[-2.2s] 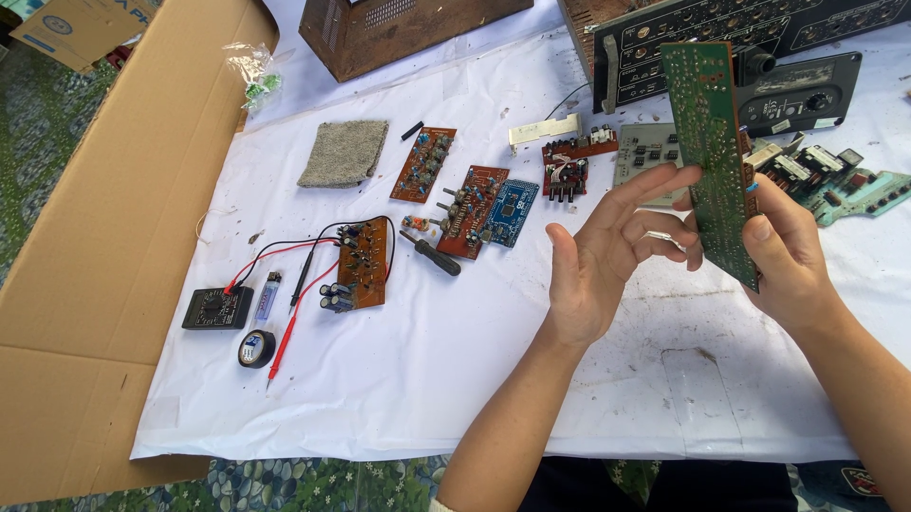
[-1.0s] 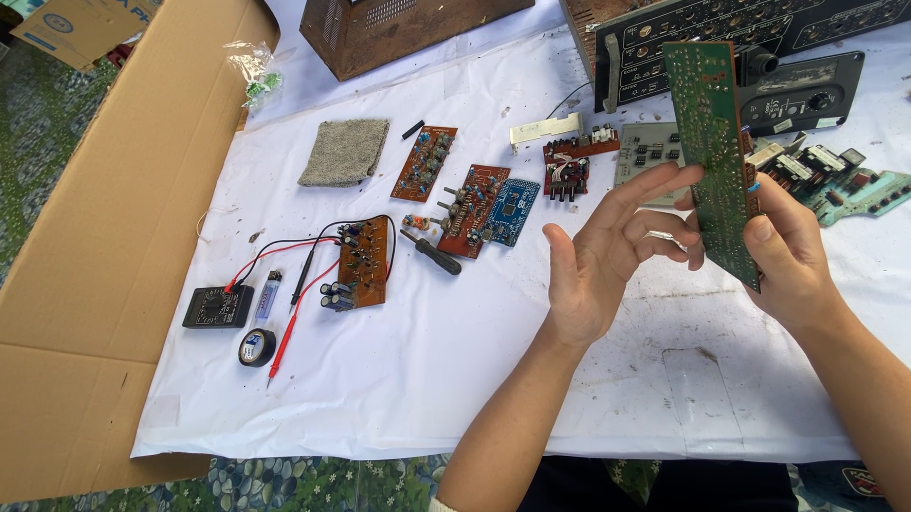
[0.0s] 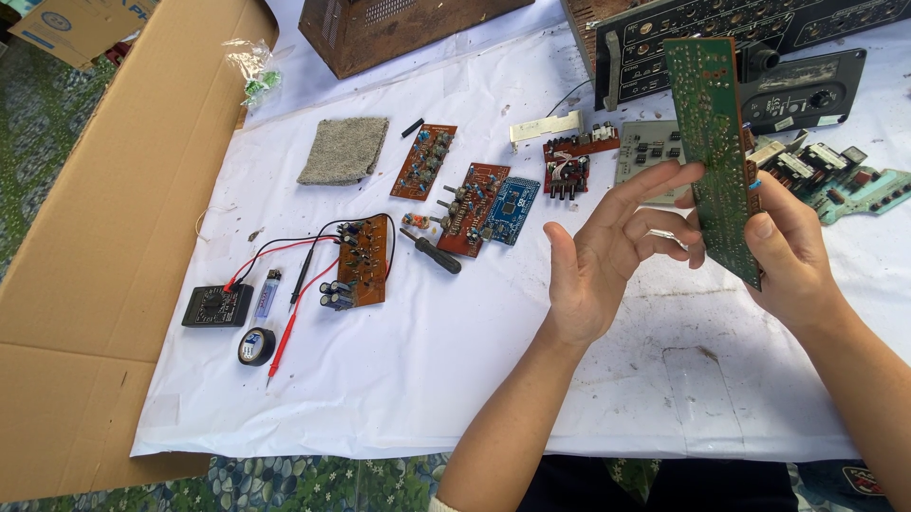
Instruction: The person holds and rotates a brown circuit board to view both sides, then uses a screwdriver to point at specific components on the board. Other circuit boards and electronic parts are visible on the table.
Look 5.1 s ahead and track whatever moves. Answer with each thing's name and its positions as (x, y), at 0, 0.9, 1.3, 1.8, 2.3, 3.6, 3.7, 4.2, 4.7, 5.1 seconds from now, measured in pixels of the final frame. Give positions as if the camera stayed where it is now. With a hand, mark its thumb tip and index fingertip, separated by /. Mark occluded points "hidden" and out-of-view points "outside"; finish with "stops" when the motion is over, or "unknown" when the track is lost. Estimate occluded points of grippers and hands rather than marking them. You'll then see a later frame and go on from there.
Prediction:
long brown circuit board with green underside: (713, 161) (710, 163) (709, 165) (698, 152) (699, 151) (646, 185) (645, 186) (648, 188) (640, 175) (632, 168)
left hand: (549, 227)/(672, 170) (547, 226)/(668, 166) (551, 224)/(667, 167) (558, 224)/(670, 166) (621, 235)/(672, 160) (595, 233)/(584, 233) (595, 234)/(588, 232) (583, 221)/(593, 192) (539, 204)/(553, 199) (533, 206)/(544, 210)
right hand: (755, 220)/(700, 185) (752, 224)/(700, 186) (740, 230)/(705, 187) (701, 227)/(718, 166) (687, 224)/(729, 156) (661, 238)/(693, 164) (661, 235)/(692, 164) (667, 233)/(696, 160) (683, 222)/(764, 116) (695, 225)/(763, 120)

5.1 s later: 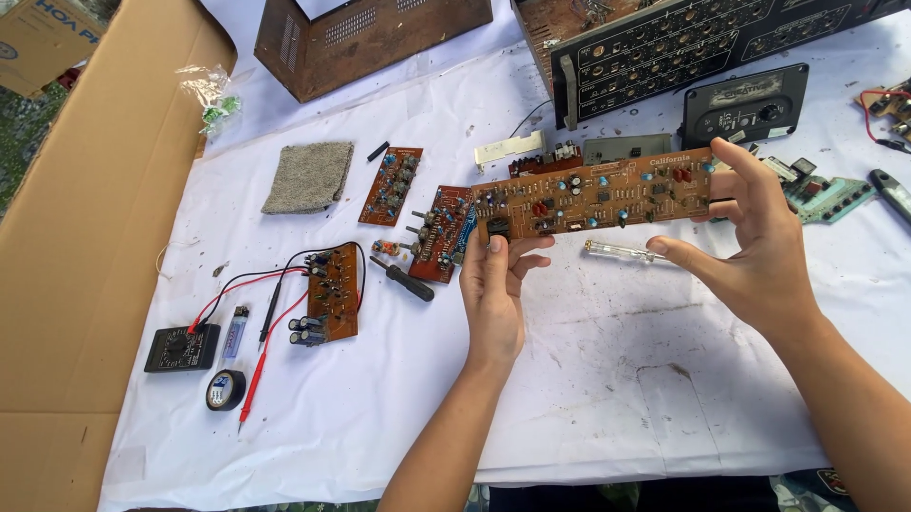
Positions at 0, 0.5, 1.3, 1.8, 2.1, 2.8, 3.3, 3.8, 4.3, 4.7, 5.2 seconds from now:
left hand: (499, 238)/(511, 241) (489, 240)/(505, 257) (484, 241)/(507, 265) (502, 243)/(511, 250) (513, 244)/(516, 244) stops
right hand: (659, 248)/(715, 145) (663, 234)/(717, 142) (666, 232)/(718, 143) (668, 232)/(726, 149) (666, 237)/(731, 153) (667, 236)/(727, 151) (665, 237)/(729, 150) (666, 235)/(729, 150) (666, 234)/(727, 148) (669, 239)/(735, 151) (667, 242)/(733, 155)

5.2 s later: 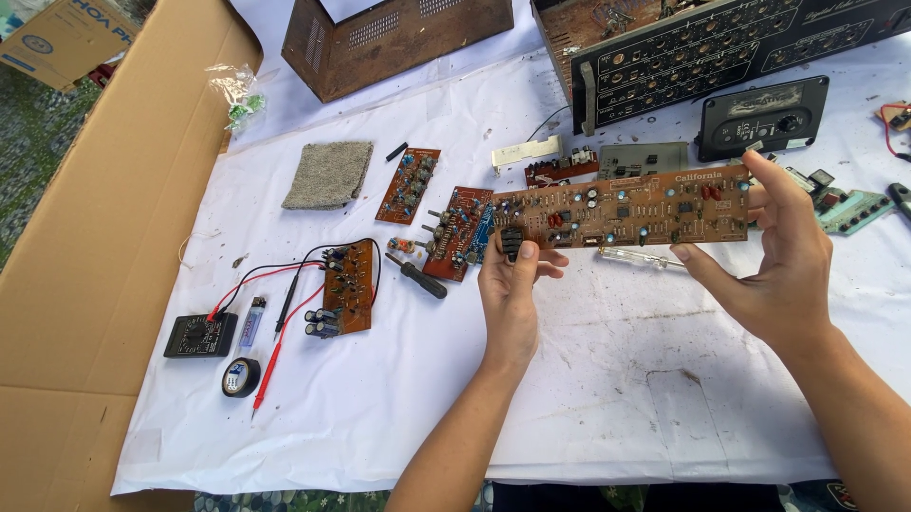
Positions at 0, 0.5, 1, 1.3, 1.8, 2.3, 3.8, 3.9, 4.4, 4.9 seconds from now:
left hand: (531, 243)/(533, 240) (532, 242)/(533, 239) (535, 241)/(535, 242) (537, 241)/(537, 245) (517, 243)/(530, 258) stops
right hand: (682, 247)/(750, 162) (679, 247)/(744, 162) (679, 243)/(740, 158) (683, 248)/(742, 159) (716, 223)/(746, 160) (720, 222)/(746, 159) (732, 213)/(747, 168) (729, 213)/(747, 167) (722, 212)/(735, 174) (726, 213)/(736, 175)

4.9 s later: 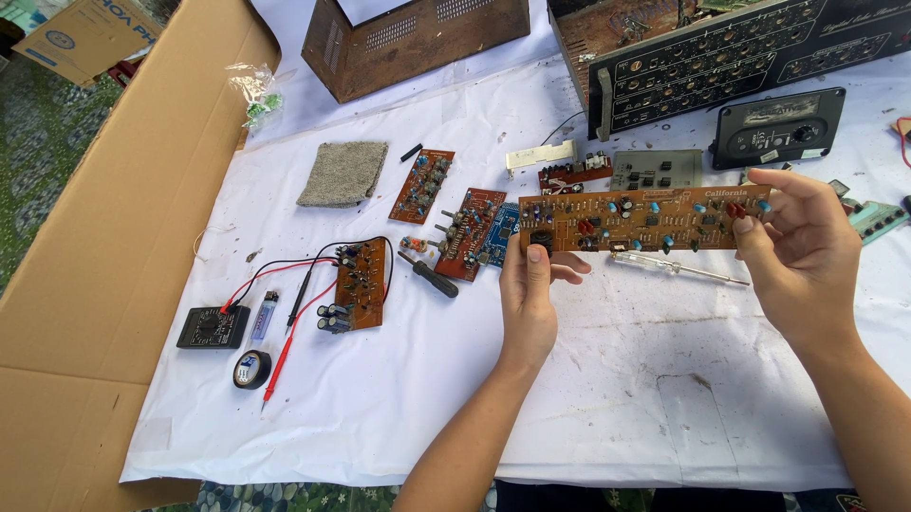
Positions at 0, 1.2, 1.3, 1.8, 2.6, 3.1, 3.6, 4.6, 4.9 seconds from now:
left hand: (534, 246)/(555, 247) (543, 249)/(559, 244) (544, 250)/(560, 248) (551, 252)/(562, 250) stops

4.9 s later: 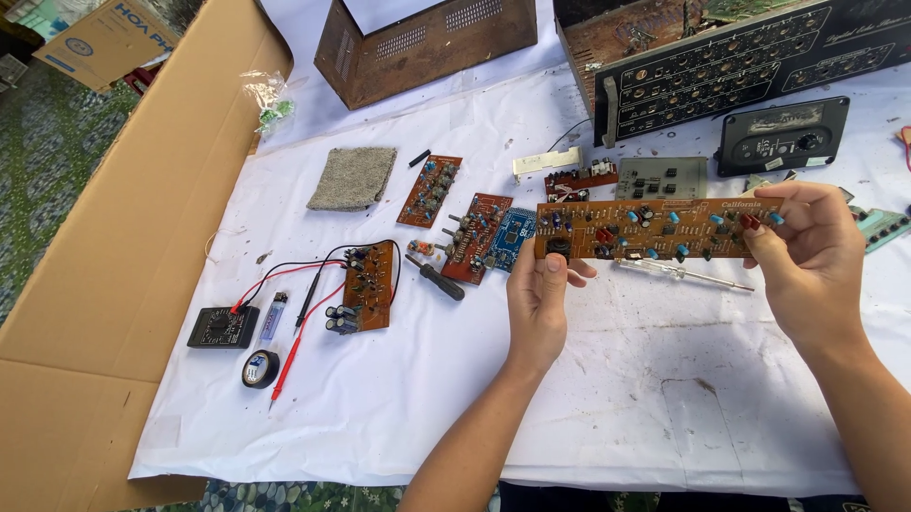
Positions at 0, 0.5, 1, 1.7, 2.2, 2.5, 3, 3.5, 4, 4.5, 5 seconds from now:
long brown circuit board with green underside: (658, 229) (655, 229) (653, 226) (647, 223) (653, 218) (656, 218) (654, 210) (643, 212) (636, 212) (637, 215) (641, 219)
left hand: (558, 256)/(568, 256) (553, 253)/(564, 259) (550, 252)/(564, 257) (560, 257)/(568, 260) (557, 253)/(567, 259) (557, 253)/(567, 259) (559, 246)/(538, 221) (548, 244)/(532, 223) stops
right hand: (750, 225)/(765, 201) (752, 228)/(760, 199) (751, 224)/(760, 191) (735, 216)/(730, 226) (749, 211)/(742, 217) (756, 209)/(747, 214) (760, 205)/(749, 207) (781, 217)/(754, 233) (762, 212)/(748, 218) stops

